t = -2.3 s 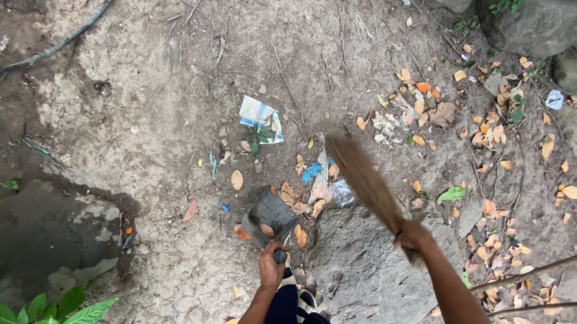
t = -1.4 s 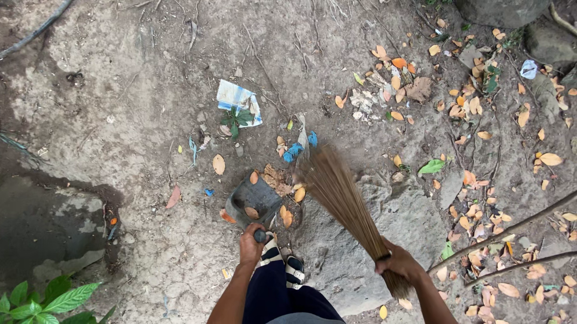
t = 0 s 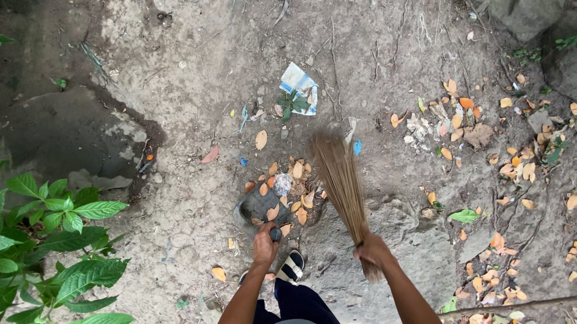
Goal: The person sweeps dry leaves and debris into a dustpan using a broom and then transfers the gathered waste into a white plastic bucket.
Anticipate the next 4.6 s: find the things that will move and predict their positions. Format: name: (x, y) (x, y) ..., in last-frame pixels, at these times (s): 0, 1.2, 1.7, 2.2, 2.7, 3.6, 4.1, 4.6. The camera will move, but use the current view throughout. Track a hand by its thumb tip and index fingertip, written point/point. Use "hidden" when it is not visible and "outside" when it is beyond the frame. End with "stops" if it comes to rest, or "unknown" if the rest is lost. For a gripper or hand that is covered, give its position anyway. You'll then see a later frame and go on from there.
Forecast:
brown stick broom: (345, 198) (294, 102) (301, 135) (226, 90) (293, 123) (357, 190) (333, 210) (320, 200)
dark long-handled dustpan: (261, 209) (257, 182) (253, 177) (243, 170) (246, 173) (262, 186) (267, 191) (259, 191)
pile of dry leaves and debris: (293, 191) (281, 158) (281, 158) (281, 158) (281, 158) (281, 158) (273, 173) (265, 172)
crumpled whitish plastic wrapper: (282, 184) (268, 144) (268, 144) (268, 144) (268, 144) (269, 177) (269, 194) (263, 199)
left hand: (278, 237)/(276, 227) (278, 216)/(267, 209) (277, 202)/(266, 197) (271, 194)/(259, 190) (270, 195)/(259, 191) (269, 214)/(267, 201) (275, 216)/(270, 208) (259, 207)/(253, 197)
right hand: (357, 256)/(362, 229) (327, 164)/(331, 129) (348, 166)/(335, 144) (280, 125)/(262, 102) (349, 143)/(333, 131) (372, 249)/(388, 213) (363, 270)/(368, 234) (336, 246)/(337, 221)

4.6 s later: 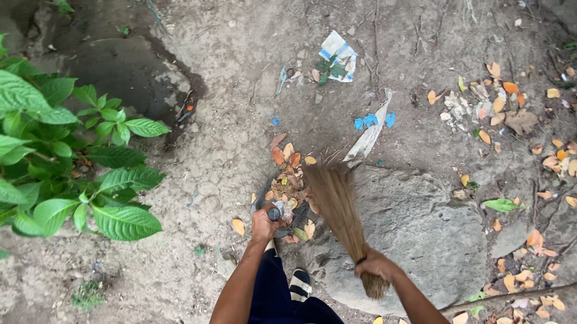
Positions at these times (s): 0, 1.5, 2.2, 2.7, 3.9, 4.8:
brown stick broom: (343, 222) (336, 183) (322, 179) (330, 231) (294, 228) (154, 292)
dark long-handled dustpan: (282, 202) (247, 202) (252, 205) (256, 202) (217, 194) outside
pile of dry leaves and debris: (291, 184) (269, 194) (277, 199) (267, 200) (232, 177) (93, 251)
crumpled whitish plastic wrapper: (285, 211) (253, 209) (261, 213) (261, 213) (232, 197) (65, 307)
left hand: (279, 219)/(276, 209) (253, 221)/(250, 213) (253, 220)/(251, 210) (255, 220)/(255, 211) (186, 230)/(179, 224) outside
right hand: (354, 274)/(358, 247) (339, 228)/(349, 208) (332, 236)/(345, 206) (363, 307)/(369, 263) (333, 313)/(338, 263) outside/(220, 284)

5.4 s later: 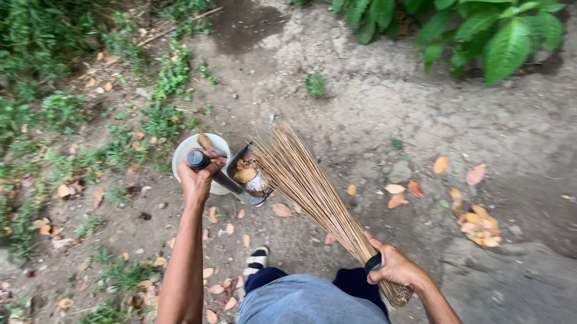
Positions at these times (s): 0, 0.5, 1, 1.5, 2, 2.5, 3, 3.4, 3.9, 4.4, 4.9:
brown stick broom: (322, 207) (264, 186) (264, 181) (284, 180) (364, 193) (475, 248) (542, 263) (536, 277) (568, 285) (545, 278) outside
dark long-handled dustpan: (247, 176) (177, 160) (183, 144) (184, 127) (242, 118) (403, 142) (468, 180) (468, 188) (479, 205) (474, 207) (474, 204)
pile of dry leaves and debris: (248, 171) (232, 164) (219, 157) (242, 175) stops
small pile of orange dry leaves: (479, 225) (479, 225) (479, 225) (479, 225) (479, 225) (479, 225) (479, 225) (535, 206) (500, 196) (479, 201) (480, 201)
crumpled whitish plastic wrapper: (257, 184) (225, 168) (202, 157) hidden hidden hidden hidden hidden hidden hidden hidden
left hand: (220, 163)/(211, 157) (196, 150)/(197, 147) (232, 192)/(244, 183) (236, 184)/(243, 178) (275, 177)/(285, 169) (392, 182)/(403, 174) (456, 191)/(461, 185) (462, 209)/(463, 202) (471, 229)/(469, 221) (468, 233)/(467, 224) (466, 233)/(465, 224)
right hand: (373, 280)/(365, 232) (303, 239)/(303, 199) (286, 234)/(301, 201) (307, 237)/(317, 213) (372, 259)/(354, 254) (443, 310)/(440, 310) (504, 310)/(527, 311) (507, 299)/(510, 308) outside outside/(576, 317) outside

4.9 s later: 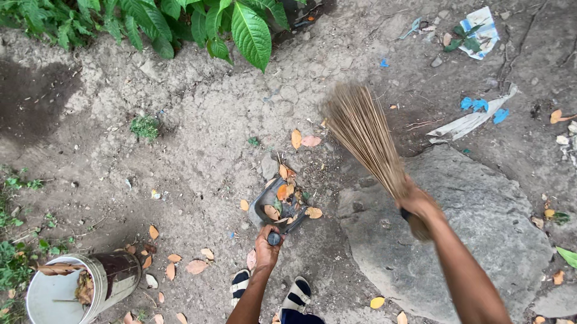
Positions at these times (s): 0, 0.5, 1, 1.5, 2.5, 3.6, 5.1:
brown stick broom: (377, 155) (366, 191) (352, 181) (355, 180) (341, 189) (362, 280) (334, 270)
dark long-handled dustpan: (279, 205) (276, 205) (274, 215) (261, 219) (261, 217) (280, 225) (277, 226)
small pile of orange dry leaves: (286, 194) (282, 194) (282, 201) (271, 203) (269, 206) (287, 218) (279, 224)
left hand: (284, 239)/(279, 232) (277, 237)/(272, 231) (263, 246)/(257, 242) (257, 241)/(252, 236) (254, 240)/(251, 233) (266, 241)/(267, 235) (260, 250)/(260, 244)
right hand: (397, 205)/(405, 173) (421, 231)/(412, 204) (390, 203)/(378, 186) (387, 205)/(388, 200) (385, 214)/(375, 199) outside outside/(348, 321)

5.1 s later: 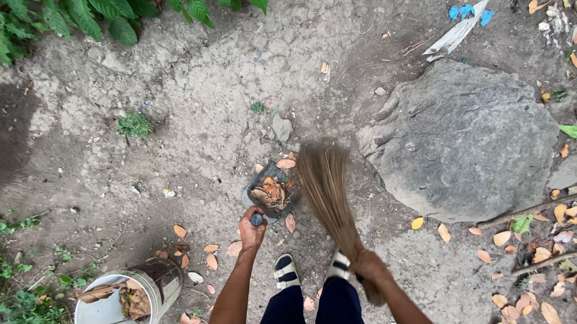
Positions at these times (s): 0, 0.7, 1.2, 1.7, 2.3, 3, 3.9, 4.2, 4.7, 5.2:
brown stick broom: (335, 214) (319, 215) (320, 204) (323, 198) (331, 200) (269, 231) (288, 217) (254, 228) (319, 231) (281, 243)
dark long-handled dustpan: (271, 192) (258, 204) (257, 204) (249, 205) (234, 211) (200, 210) (205, 203) (199, 207) (200, 201) (181, 212)
small pile of orange dry leaves: (270, 192) (258, 208) (257, 204) (246, 209) (234, 212) (202, 211) (205, 202) (200, 205) (202, 200) (186, 210)
left hand: (262, 220)/(261, 214) (245, 220)/(246, 213) (240, 225)/(239, 221) (239, 228)/(237, 222) (210, 231)/(205, 226) (187, 225)/(187, 218) (192, 229)/(191, 222) (191, 228)/(189, 220) (174, 223)/(171, 217) (156, 238)/(152, 234)
right hand: (356, 271)/(361, 253) (356, 263)/(351, 236) (360, 242)/(351, 224) (363, 237)/(361, 221) (375, 248)/(372, 212) (318, 291)/(316, 254) (310, 280)/(322, 252) (279, 276)/(282, 246) (333, 293)/(345, 260) (302, 309)/(314, 274)

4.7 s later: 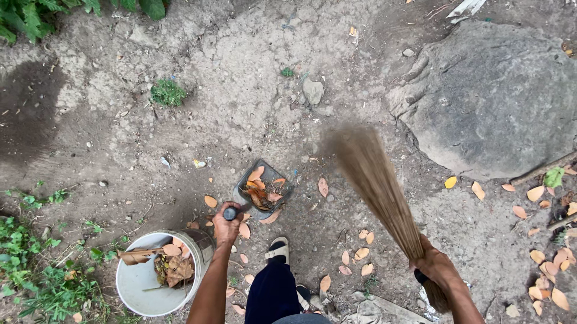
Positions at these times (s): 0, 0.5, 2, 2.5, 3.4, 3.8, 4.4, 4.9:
brown stick broom: (386, 207) (348, 223) (287, 272) (316, 246) (264, 266) (272, 261) (329, 261) (422, 282)
dark long-handled dustpan: (263, 190) (250, 201) (227, 252) (204, 263) (124, 280) (101, 269) (225, 241) (410, 239)
small pile of orange dry leaves: (261, 191) (248, 199) (230, 227) (227, 230) (152, 243) (185, 229) stops
left hand: (241, 214)/(238, 208) (230, 229)/(226, 225) (223, 271)/(216, 266) (164, 282)/(156, 280) (234, 294)/(259, 276) (249, 290)/(263, 279) (279, 292)/(293, 289) (421, 258)/(407, 245)
right hand: (413, 263)/(417, 231) (385, 282)/(387, 249) outside/(336, 293) outside/(369, 283) outside/(319, 281) outside/(327, 284) outside/(369, 316) outside

